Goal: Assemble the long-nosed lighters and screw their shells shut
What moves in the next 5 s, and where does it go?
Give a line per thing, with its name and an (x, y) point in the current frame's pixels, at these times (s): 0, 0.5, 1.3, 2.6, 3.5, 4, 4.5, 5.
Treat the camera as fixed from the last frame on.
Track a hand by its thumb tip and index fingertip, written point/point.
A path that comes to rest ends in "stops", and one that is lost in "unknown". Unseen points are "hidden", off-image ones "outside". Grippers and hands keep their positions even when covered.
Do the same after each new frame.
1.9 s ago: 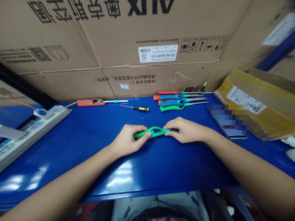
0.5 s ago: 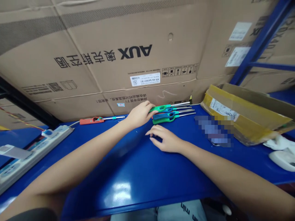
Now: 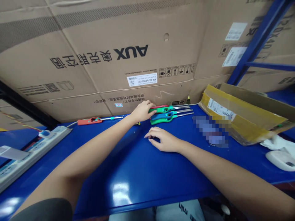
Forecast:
orange lighter shell cover half: (89, 122) (91, 121) (82, 148) (137, 162) (138, 147) (137, 138) stops
orange lighter shell base half: (89, 123) (91, 123) (82, 149) (140, 163) (145, 165) stops
metal nozzle tube with green collar and wires: (112, 118) (111, 119) (104, 132) (164, 151) (175, 156) hidden hidden hidden
green plastic trigger: hidden hidden hidden (106, 158) (108, 155) (109, 153) (126, 140) (141, 155)
left hand: (155, 111)/(155, 108) (101, 122)/(101, 117) (82, 153)/(87, 148) (150, 164)/(145, 154) (134, 147)/(138, 143) (110, 155)/(114, 155) (128, 140)/(130, 136) (136, 160)/(140, 154)
right hand: (150, 140)/(144, 139) (149, 138)/(144, 138) (149, 140)/(144, 140) (159, 158)/(162, 154) (150, 147)/(153, 147) (149, 160)/(149, 159) (148, 162)/(151, 165) (149, 163)/(151, 165)

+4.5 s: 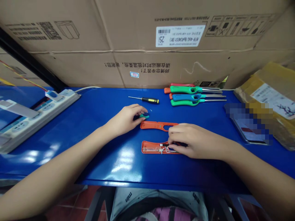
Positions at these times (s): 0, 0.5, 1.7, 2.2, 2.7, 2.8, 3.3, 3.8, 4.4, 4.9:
metal nozzle tube with green collar and wires: hidden hidden (205, 144) (198, 128) stops
green plastic trigger: (144, 117) (165, 137) stops
clear lighter fuel tank: (152, 149) (153, 148) (150, 132) (154, 133) (154, 133) (154, 133) (154, 132) (151, 130) (150, 127) (152, 126)
left hand: (146, 117)/(148, 114) (158, 141)/(162, 135) (153, 129)/(155, 127) (157, 145)/(153, 143) (157, 135)/(158, 136) (157, 134)/(155, 135) (155, 128)/(149, 132) (154, 131)/(153, 131) (149, 129)/(149, 127) (154, 125)/(148, 129)
right hand: (171, 146)/(173, 149) (172, 147)/(173, 149) (182, 130)/(181, 130) (190, 129)/(191, 130) (198, 131)/(195, 130) (199, 130)/(197, 130) (196, 128)/(196, 129) (184, 129)/(182, 124) (169, 132)/(172, 132) (174, 124)/(173, 126)

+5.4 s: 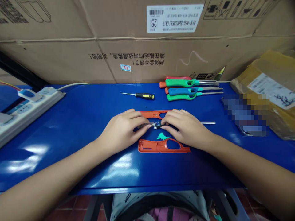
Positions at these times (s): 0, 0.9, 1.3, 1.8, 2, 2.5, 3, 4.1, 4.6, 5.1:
metal nozzle tube with green collar and wires: (197, 123) (202, 124) (202, 124) (202, 124) (202, 124) (187, 124) hidden (210, 136) (205, 143) (205, 143)
green plastic trigger: (162, 136) (161, 137) (164, 128) (160, 133) (158, 130) (157, 130) (172, 122) (190, 119) (179, 126) (176, 131)
clear lighter fuel tank: (146, 125) (148, 121) (152, 127) (144, 121) (144, 123) hidden hidden hidden hidden (147, 120)
left hand: (149, 126)/(149, 126) (148, 124)/(152, 119) (152, 132)/(157, 125) (147, 123)/(149, 119) (152, 127)/(154, 122) (156, 135)/(156, 129) (163, 126)/(165, 125) (170, 134)/(173, 131) (162, 138)/(167, 135) (161, 137)/(166, 133)
right hand: (163, 126)/(164, 127) (165, 134)/(167, 130) (165, 135)/(169, 135) (166, 136)/(167, 137) (163, 134)/(165, 135) (170, 128)/(170, 120) (168, 126)/(165, 119) (180, 123)/(182, 122) (172, 133)/(176, 128) (173, 140)/(166, 134)

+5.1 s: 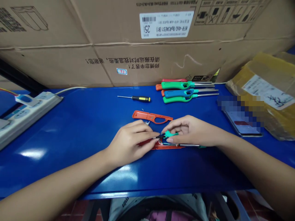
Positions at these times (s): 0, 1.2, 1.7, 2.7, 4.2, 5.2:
metal nozzle tube with green collar and wires: (201, 145) (201, 145) (201, 145) hidden (187, 141) (189, 141)
green plastic trigger: (169, 134) (168, 139) stops
left hand: (156, 141)/(161, 136) (157, 141)/(167, 135) (162, 141)/(169, 138) (158, 149)/(160, 130) (158, 147)/(160, 137) (157, 147)/(161, 136)
right hand: (167, 143)/(161, 137) (166, 141)/(165, 133) (166, 141)/(163, 133) (165, 139)/(167, 134) (169, 140)/(174, 144) (171, 141)/(177, 144)

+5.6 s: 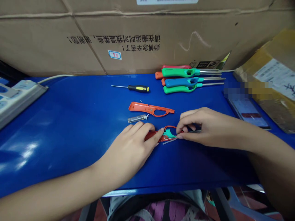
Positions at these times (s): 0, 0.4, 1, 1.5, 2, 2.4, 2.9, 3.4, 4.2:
metal nozzle tube with green collar and wires: (198, 131) (198, 131) (199, 132) (193, 135) (192, 134) (192, 133) (198, 127) stops
green plastic trigger: (169, 134) (168, 132) (168, 134) (169, 135) (165, 134) (165, 132) (163, 130) stops
left hand: (154, 142)/(165, 130) (156, 143)/(164, 132) (155, 141)/(165, 130) (156, 141)/(167, 130) (157, 135)/(160, 132) (157, 132)/(160, 129) (159, 136)/(162, 125) (159, 135)/(162, 125) (157, 136)/(161, 128)
right hand: (180, 134)/(181, 138) (179, 135)/(184, 140) (179, 135)/(179, 133) (175, 138)/(177, 136) (171, 138)/(174, 135) (173, 136)/(172, 129) (188, 130)/(191, 130) (187, 129)/(189, 130) (186, 130)/(187, 133)

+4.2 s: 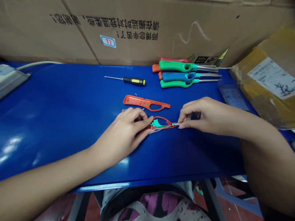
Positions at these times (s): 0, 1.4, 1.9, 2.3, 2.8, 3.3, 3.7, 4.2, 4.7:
metal nozzle tube with green collar and wires: (191, 123) (192, 120) (191, 121) (193, 120) (185, 121) stops
left hand: (152, 130)/(156, 122) (151, 129)/(156, 121) (153, 131)/(155, 121) (152, 133)/(155, 118) (150, 127)/(149, 129) (148, 121)/(148, 124) (148, 123)/(147, 126) (149, 123)/(153, 118) (150, 126)/(151, 123)
right hand: (181, 125)/(181, 128) (176, 124)/(175, 121) (169, 123)/(173, 123) (175, 92)/(178, 98) (165, 126)/(164, 127) (163, 125)/(164, 125) (159, 124)/(159, 121) (161, 121)/(160, 125) (162, 122)/(162, 125)

